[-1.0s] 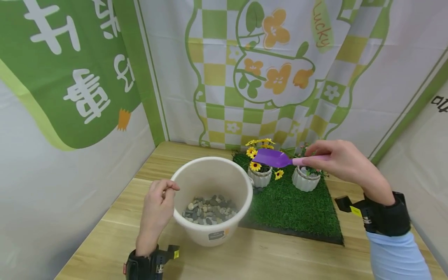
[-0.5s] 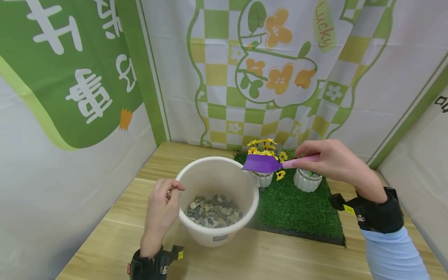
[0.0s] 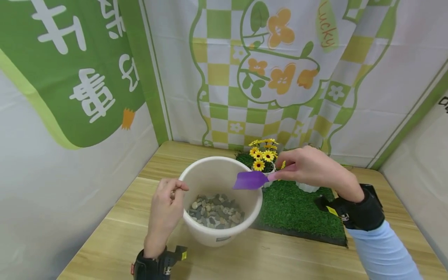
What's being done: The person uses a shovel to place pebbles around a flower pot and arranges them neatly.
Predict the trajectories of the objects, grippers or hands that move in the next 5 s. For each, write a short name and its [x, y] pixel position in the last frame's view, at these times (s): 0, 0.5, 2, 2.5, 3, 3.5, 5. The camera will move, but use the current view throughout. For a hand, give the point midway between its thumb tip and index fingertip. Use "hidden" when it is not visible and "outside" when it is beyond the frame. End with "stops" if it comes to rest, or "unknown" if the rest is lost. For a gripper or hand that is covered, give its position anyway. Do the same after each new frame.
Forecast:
purple shovel with pink handle: [263, 179] [246, 190] [230, 208] [220, 204] [220, 202] [217, 203] [213, 197]
right hand: [267, 177] [245, 183] [231, 200] [224, 198] [223, 195] [218, 199] [214, 193]

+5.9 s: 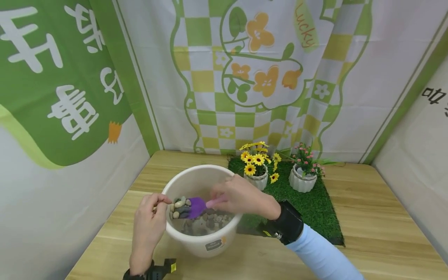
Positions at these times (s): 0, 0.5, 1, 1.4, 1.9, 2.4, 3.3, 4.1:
purple shovel with pink handle: [203, 206] [206, 205] [211, 202] [218, 202] [228, 194] [243, 186] [268, 178] [279, 184]
scoopful of pebbles: [180, 208] [183, 208] [191, 204] [196, 204] [204, 197] [220, 187] [245, 174] [256, 180]
right hand: [205, 203] [208, 203] [214, 201] [221, 202] [233, 195] [251, 189] [277, 180] [285, 187]

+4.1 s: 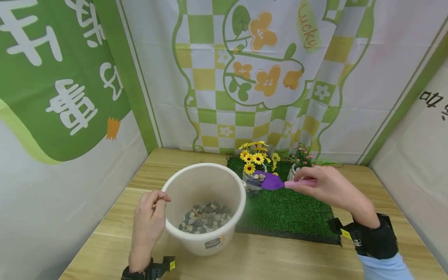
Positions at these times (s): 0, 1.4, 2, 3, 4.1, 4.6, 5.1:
purple shovel with pink handle: [279, 184] [281, 193] [282, 195] [287, 192] [295, 189] [302, 182] [305, 176]
scoopful of pebbles: [256, 180] [261, 189] [261, 191] [257, 194] stops
right hand: [286, 186] [283, 194] [283, 194] [286, 191] [294, 188] [302, 181] [305, 175]

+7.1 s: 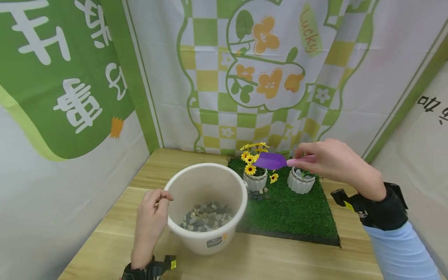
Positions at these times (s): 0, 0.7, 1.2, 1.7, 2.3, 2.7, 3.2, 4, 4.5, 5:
purple shovel with pink handle: [282, 162] [267, 167] [258, 173] [247, 181] [239, 186] [234, 190] [229, 193] [225, 200] [226, 209] [225, 209]
right hand: [286, 165] [271, 168] [263, 173] [251, 180] [241, 185] [235, 187] [230, 190] [225, 196] stops

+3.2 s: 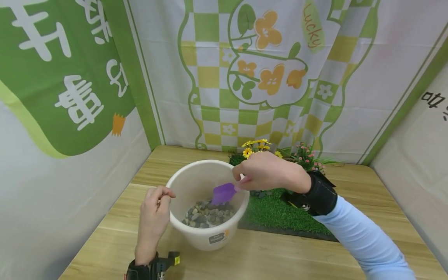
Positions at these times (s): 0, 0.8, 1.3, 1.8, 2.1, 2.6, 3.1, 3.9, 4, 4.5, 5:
purple shovel with pink handle: [232, 190] [228, 197] [228, 205] [227, 206] [221, 204] [217, 205] [212, 206] [212, 206] [212, 207] [210, 207] [207, 208]
right hand: [232, 187] [227, 193] [230, 191] [227, 192] [223, 194] [217, 200] [215, 202] [213, 203] [213, 203] [212, 205] [208, 204]

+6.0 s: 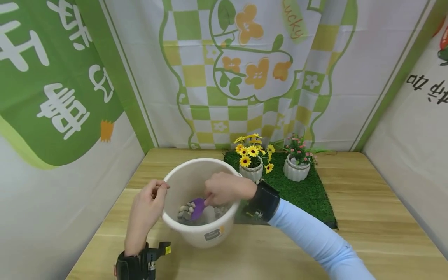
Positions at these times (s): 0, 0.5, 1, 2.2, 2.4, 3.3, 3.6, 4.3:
purple shovel with pink handle: [201, 205] [198, 203] [197, 203] [198, 198] [198, 197] [199, 190] [206, 184] [218, 177]
scoopful of pebbles: [186, 211] [182, 209] [181, 209] [177, 203] [177, 202] [176, 193] [185, 185] [199, 178]
left hand: [162, 184] [165, 172] [167, 167] [174, 165] [174, 165] [170, 168] stops
right hand: [202, 202] [202, 200] [200, 200] [200, 194] [200, 194] [202, 190] [210, 183] [222, 176]

